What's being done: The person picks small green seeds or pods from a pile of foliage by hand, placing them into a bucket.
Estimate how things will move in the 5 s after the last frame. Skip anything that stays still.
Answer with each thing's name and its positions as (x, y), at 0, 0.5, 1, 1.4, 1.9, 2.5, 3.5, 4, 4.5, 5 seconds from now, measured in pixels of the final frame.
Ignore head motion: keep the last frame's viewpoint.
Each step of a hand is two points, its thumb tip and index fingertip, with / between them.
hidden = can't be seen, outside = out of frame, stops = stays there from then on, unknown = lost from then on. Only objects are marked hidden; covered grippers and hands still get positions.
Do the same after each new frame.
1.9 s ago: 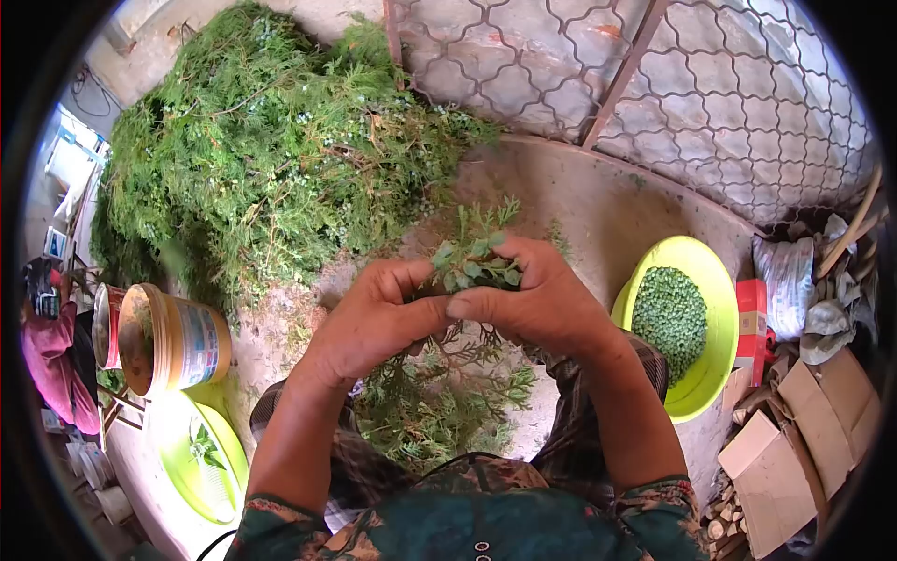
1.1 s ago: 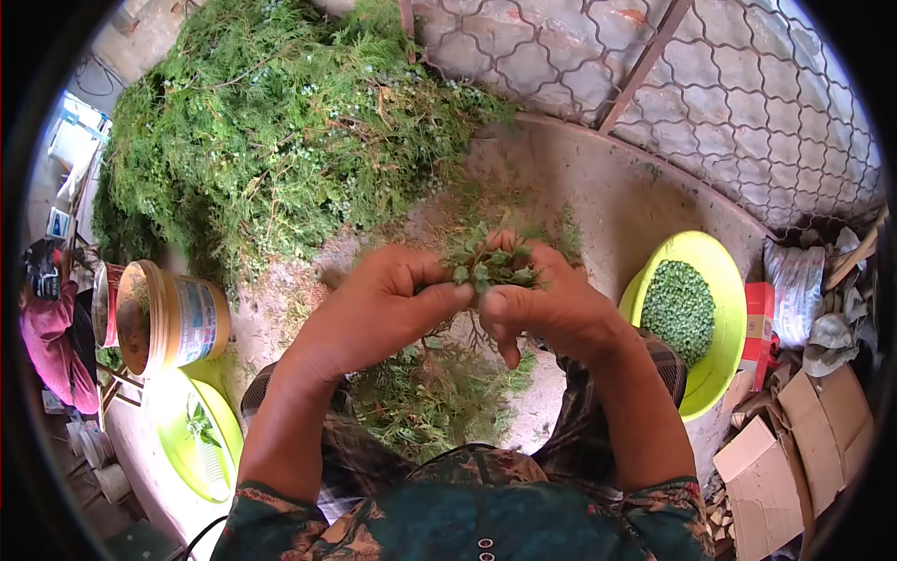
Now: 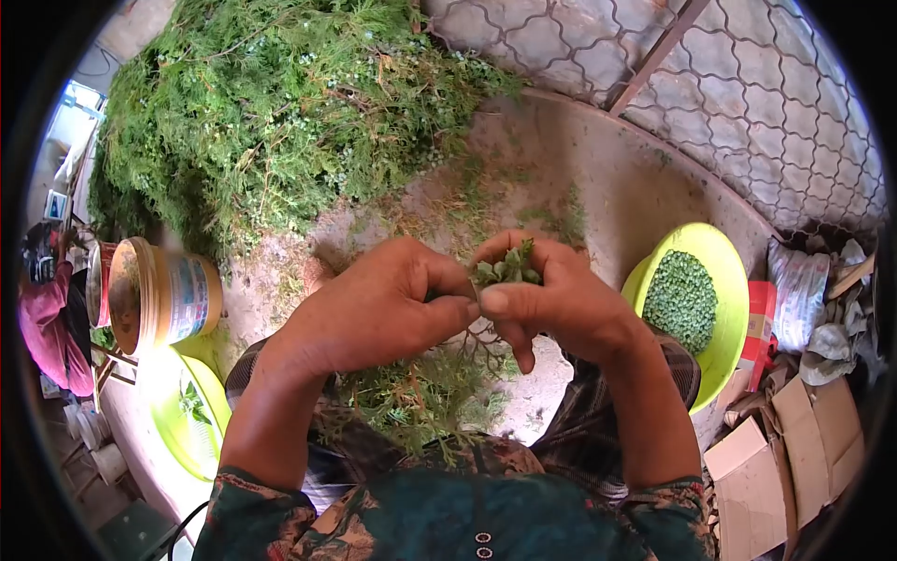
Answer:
thin cypress sprig with pods: (465, 334) (450, 339) (389, 308) (455, 283) (469, 250) (457, 260) hidden hidden hidden hidden
left hand: (472, 312)/(453, 330) (469, 322)/(455, 335) (434, 297)/(429, 308) (458, 270)/(449, 283) (456, 213)/(470, 214) (455, 242)/(465, 238) (422, 332)/(417, 333) (384, 277)/(396, 270) (391, 310)/(404, 303) (419, 251)/(424, 240)
right hand: (486, 293)/(477, 269) (487, 293)/(483, 282) (672, 223)/(667, 216) (759, 250)/(750, 243) (719, 321)/(718, 311) (574, 270)/(578, 242) (693, 290)/(638, 252) (598, 443)/(554, 414) (589, 459)/(534, 434) (488, 421)/(472, 402)

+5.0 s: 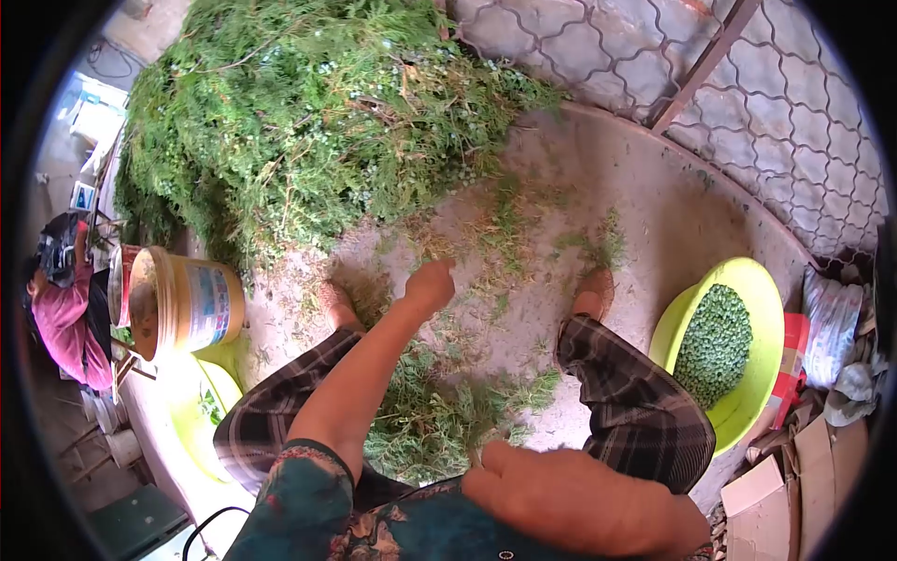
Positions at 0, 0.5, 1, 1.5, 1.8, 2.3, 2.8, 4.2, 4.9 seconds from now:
left hand: (445, 281)/(451, 268) (496, 218)/(494, 213) (506, 235)/(503, 239) (551, 265)/(551, 267) (530, 205)/(533, 182) (472, 378)/(478, 368) (478, 188)/(470, 165) (465, 198)/(459, 179) (489, 205)/(485, 191)
right hand: (496, 505)/(481, 486) (569, 247)/(566, 257) (542, 259)/(530, 267) (549, 254)/(536, 267) (571, 256)/(567, 264) (582, 258)/(578, 262) (584, 259)/(579, 261) (581, 259)/(574, 266) (579, 259)/(572, 264)

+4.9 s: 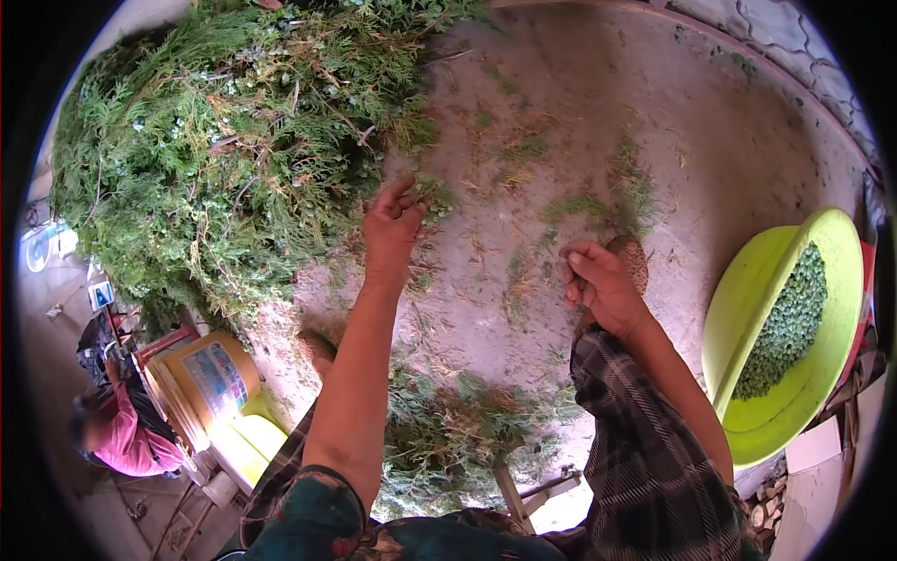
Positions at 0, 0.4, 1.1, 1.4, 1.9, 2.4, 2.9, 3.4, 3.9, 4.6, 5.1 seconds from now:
small twig cluster of green pods: (429, 199) (443, 216) (497, 261) (482, 261) (504, 272) (501, 269) (498, 266) (500, 261) (512, 246) (504, 247) (540, 249)
left hand: (421, 204)/(414, 180) (440, 212)/(443, 206) (493, 239)/(488, 228) (481, 239)/(495, 217) (499, 237)/(502, 213) (500, 238)/(512, 219) (496, 236)/(511, 219) (503, 225)/(514, 216) (500, 226)/(515, 235) (504, 230)/(509, 229) (529, 245)/(531, 231)
right hand: (580, 253)/(570, 260) (559, 237)/(554, 239) (516, 248)/(515, 256) (553, 231)/(536, 245) (542, 239)/(534, 245) (565, 233)/(541, 243) (555, 250)/(538, 247) (565, 236)/(548, 238) (549, 259)/(539, 231) (782, 249)/(779, 244) (550, 270)/(563, 222)

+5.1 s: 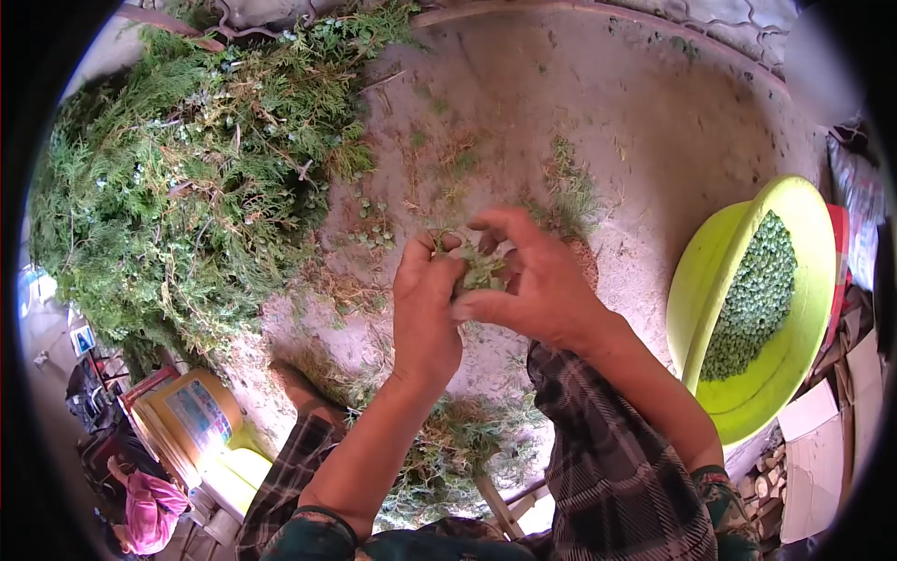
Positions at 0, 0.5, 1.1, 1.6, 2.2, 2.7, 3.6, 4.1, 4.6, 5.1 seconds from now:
small twig cluster of green pods: (469, 262) (365, 236) (420, 260) (443, 301) hidden hidden hidden hidden hidden hidden
handful of green pods: hidden hidden (509, 270) (528, 265) (510, 284) (514, 291) (511, 301) (468, 295) (477, 280) (496, 296)
left hand: (453, 261)/(454, 246) (360, 242)/(361, 237) (422, 253)/(421, 256) (462, 321)/(462, 303) (376, 250)/(370, 247) (385, 248)/(374, 243) (390, 257)/(382, 242) (455, 302)/(454, 297) (474, 314)/(495, 297) (484, 314)/(491, 309)
right hand: (471, 283)/(480, 234) (578, 222)/(571, 219) (483, 271)/(481, 260) (512, 263)/(503, 260) (506, 259)/(499, 273) (509, 266)/(503, 280) (498, 274)/(493, 285) (462, 256)/(440, 286) (484, 252)/(463, 266) (474, 262)/(465, 264)

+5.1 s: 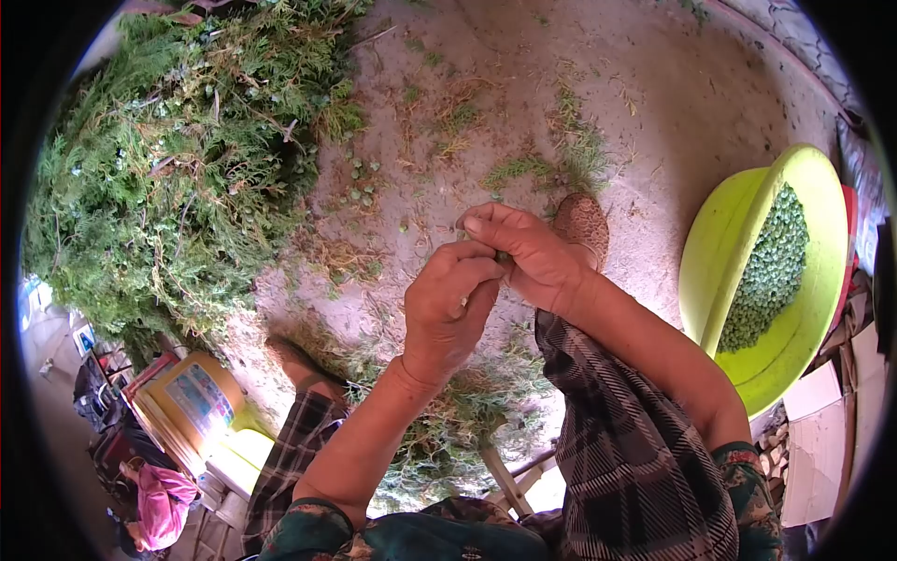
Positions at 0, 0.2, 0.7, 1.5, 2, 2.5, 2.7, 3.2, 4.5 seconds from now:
left hand: (489, 276)/(497, 270) (492, 318)/(498, 308) (410, 232)/(406, 222) (365, 201)/(355, 189) (347, 202)/(342, 195) (376, 194)/(375, 182) (398, 209)/(396, 197) (333, 210)/(331, 198) (383, 164)/(378, 155)
right hand: (477, 218)/(466, 221) (485, 216)/(476, 218) (490, 228)/(487, 246) (491, 230)/(480, 248) (486, 231)/(480, 253) (491, 231)/(483, 249) (493, 229)/(480, 243) (499, 225)/(488, 243) (508, 220)/(493, 232)

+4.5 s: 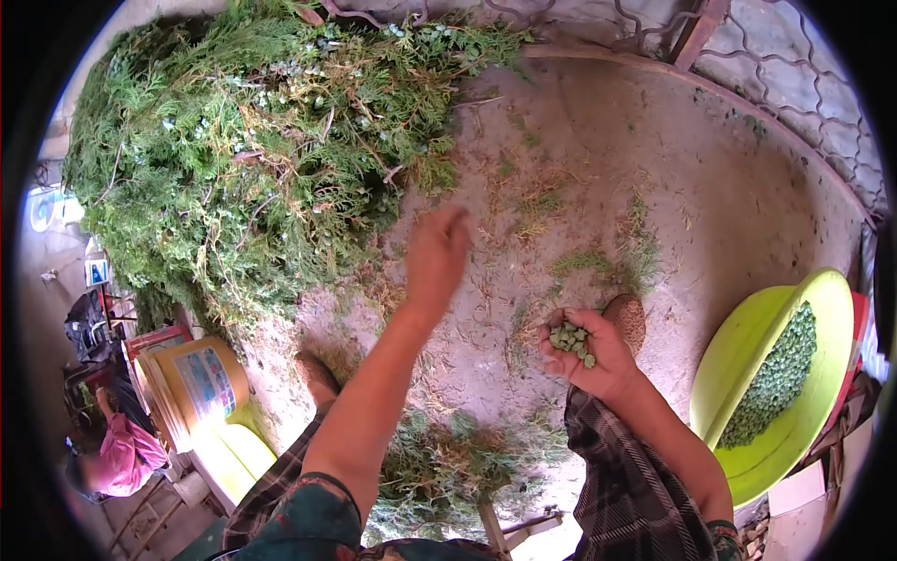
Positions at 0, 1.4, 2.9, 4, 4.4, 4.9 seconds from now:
leafy cypress branch with pods: hidden hidden (332, 61) (471, 214) (479, 215) (479, 215)
yellowish cypress sprig: hidden hidden hidden (434, 254) (385, 256) (462, 308)
left hand: (475, 234)/(470, 223) (385, 224)/(382, 210) (357, 122)/(359, 102) (418, 284)/(420, 265) (376, 244)/(379, 231) (463, 287)/(454, 269)
right hand: (573, 312)/(560, 319) (581, 305)/(564, 319) (717, 310)/(705, 302) (629, 314)/(611, 304) (579, 314)/(574, 319) (501, 311)/(491, 312)

